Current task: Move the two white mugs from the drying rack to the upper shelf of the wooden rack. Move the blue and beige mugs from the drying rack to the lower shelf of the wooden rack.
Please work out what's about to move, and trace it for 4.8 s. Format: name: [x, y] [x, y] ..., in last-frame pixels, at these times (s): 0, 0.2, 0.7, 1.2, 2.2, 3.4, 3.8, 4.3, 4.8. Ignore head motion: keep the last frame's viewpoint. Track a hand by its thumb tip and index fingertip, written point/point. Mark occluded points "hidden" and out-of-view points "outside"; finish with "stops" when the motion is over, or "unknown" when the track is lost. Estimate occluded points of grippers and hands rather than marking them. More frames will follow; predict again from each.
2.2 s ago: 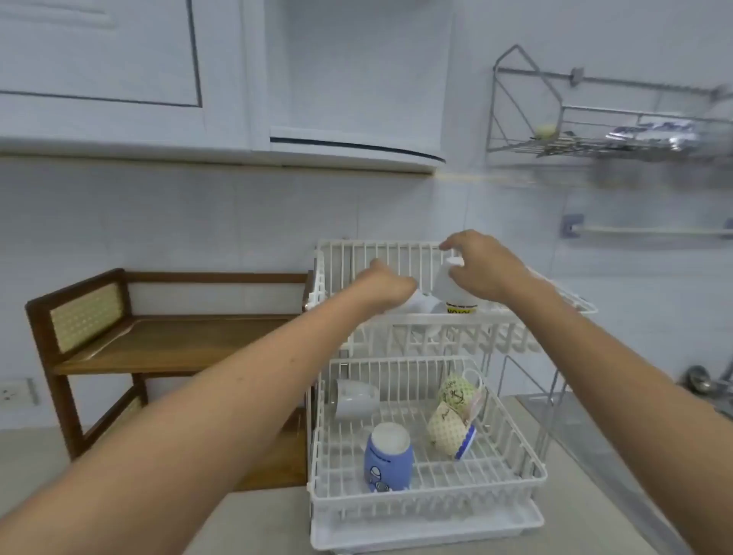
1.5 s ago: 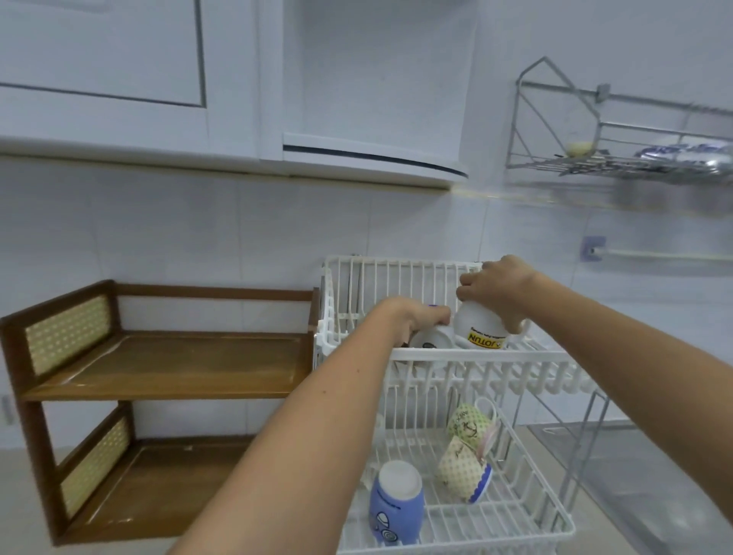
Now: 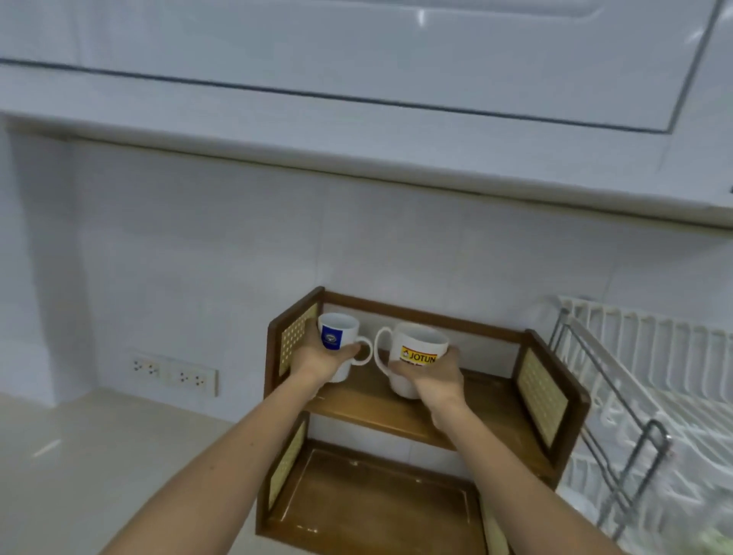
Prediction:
blue cartoon mug: outside outside outside outside outside [323, 545] [326, 476] stops
beige patterned mug: outside outside outside outside outside outside [401, 514] [388, 492] [387, 490]
left hand: [360, 347]/[327, 326] [357, 347]/[325, 323] [358, 354]/[328, 325] [419, 495]/[420, 452] outside outside/[324, 542] [347, 503]/[302, 472] [340, 502]/[298, 466] outside
right hand: [388, 360]/[430, 348] [387, 363]/[430, 347] [391, 373]/[429, 349] [478, 514]/[507, 455] outside outside [376, 519]/[424, 491] [361, 513]/[409, 480] outside

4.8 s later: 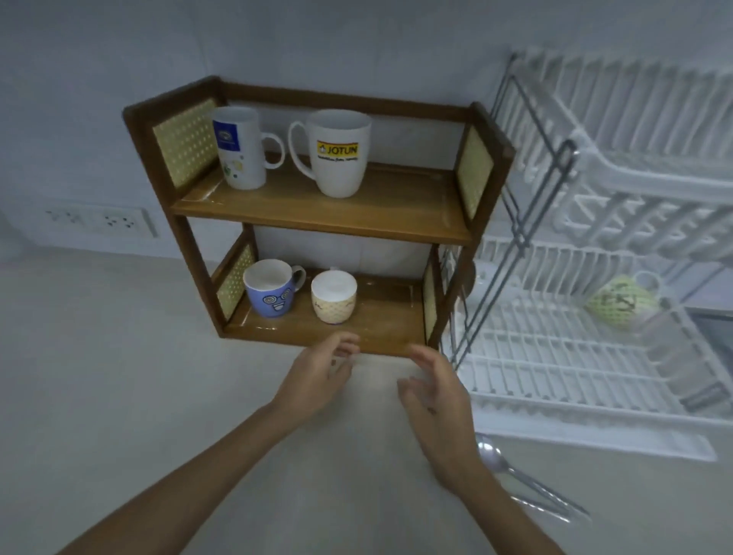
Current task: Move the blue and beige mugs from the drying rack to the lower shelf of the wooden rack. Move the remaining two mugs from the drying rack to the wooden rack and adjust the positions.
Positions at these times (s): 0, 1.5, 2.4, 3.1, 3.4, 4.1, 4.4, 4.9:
green anchor mug: [623, 301] [611, 300] [570, 416] [399, 169] [403, 167] [396, 165] stops
small white Jotun mug: hidden [488, 282] [370, 398] [331, 337] [343, 316] [389, 301] [391, 299] [384, 296]
left hand: [350, 360]/[357, 338] [514, 271]/[475, 287] [388, 443]/[375, 390] [348, 362]/[334, 325] [359, 342]/[336, 300] [407, 325]/[369, 294] [395, 326]/[375, 303] [317, 171]/[334, 155]
right hand: [400, 379]/[405, 345] [592, 319]/[619, 277] [512, 489]/[569, 348] [364, 174]/[433, 143] [376, 178]/[432, 143] [338, 439]/[366, 408] [342, 421]/[371, 382] [327, 335]/[335, 327]

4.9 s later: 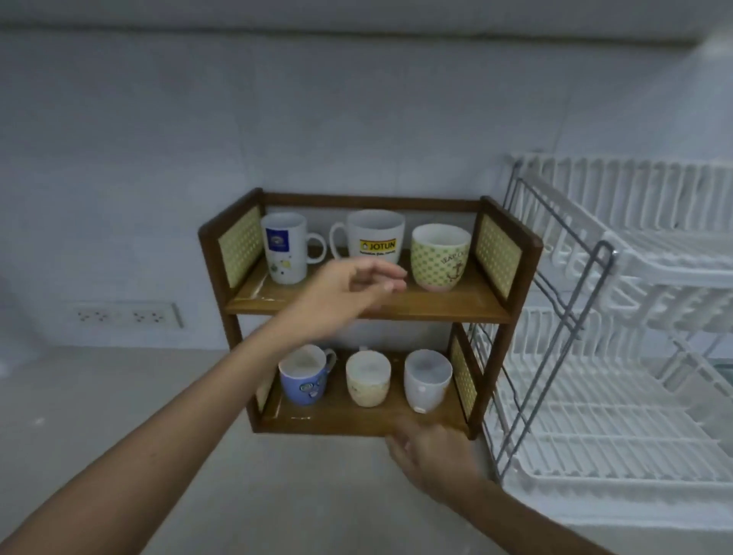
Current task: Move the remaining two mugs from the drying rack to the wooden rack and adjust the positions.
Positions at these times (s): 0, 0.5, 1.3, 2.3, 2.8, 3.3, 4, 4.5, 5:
large white Jotun mug: [376, 238] [376, 253] [375, 253] [377, 252] [374, 255] [367, 255] stops
green anchor mug: [440, 256] [440, 256] [440, 256] [442, 260] [458, 262] stops
left hand: [382, 274]/[398, 261] [296, 242]/[318, 218] [313, 241]/[309, 219] [403, 238]/[383, 203] [398, 246]/[384, 207] [393, 247]/[377, 204] [310, 235]/[301, 201] [305, 393]/[333, 353] [327, 370]/[307, 337]
right hand: [385, 427]/[388, 417] [357, 237]/[360, 194] [355, 244]/[361, 208] [422, 256]/[436, 232] [444, 265]/[438, 233] [469, 267]/[426, 234] [348, 248]/[353, 208] [345, 383]/[357, 350] [360, 393]/[350, 359]

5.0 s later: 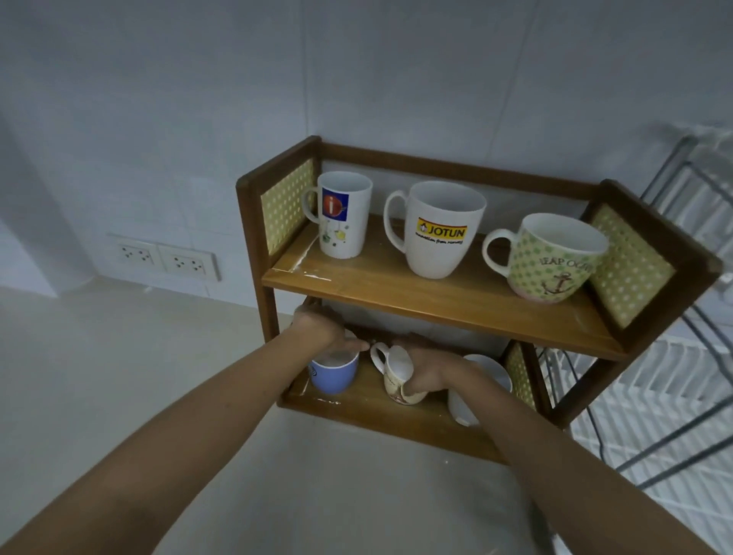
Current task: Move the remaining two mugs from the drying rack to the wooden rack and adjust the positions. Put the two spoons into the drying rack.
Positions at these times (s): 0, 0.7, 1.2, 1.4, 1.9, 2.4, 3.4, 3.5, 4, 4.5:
blue cartoon mug: [333, 367] [342, 359] [336, 349] stops
beige patterned mug: [403, 375] [408, 376] [416, 374] [415, 373] [413, 374] [420, 370] [410, 374] stops
metal spoon: hidden hidden hidden hidden hidden hidden outside outside outside [668, 489]
metal spoon: hidden hidden hidden hidden hidden hidden outside outside outside [683, 477]
left hand: [364, 355]/[346, 312] [361, 364]/[359, 324] [423, 386]/[418, 340] [424, 386]/[422, 342] [417, 387]/[419, 339] [419, 401]/[415, 348] outside outside outside [674, 476]/[653, 450]
right hand: [398, 389]/[391, 346] [405, 387]/[391, 340] [450, 388]/[464, 352] [449, 378]/[470, 348] [456, 401]/[452, 357] [449, 394]/[457, 346] outside outside outside [685, 485]/[682, 480]

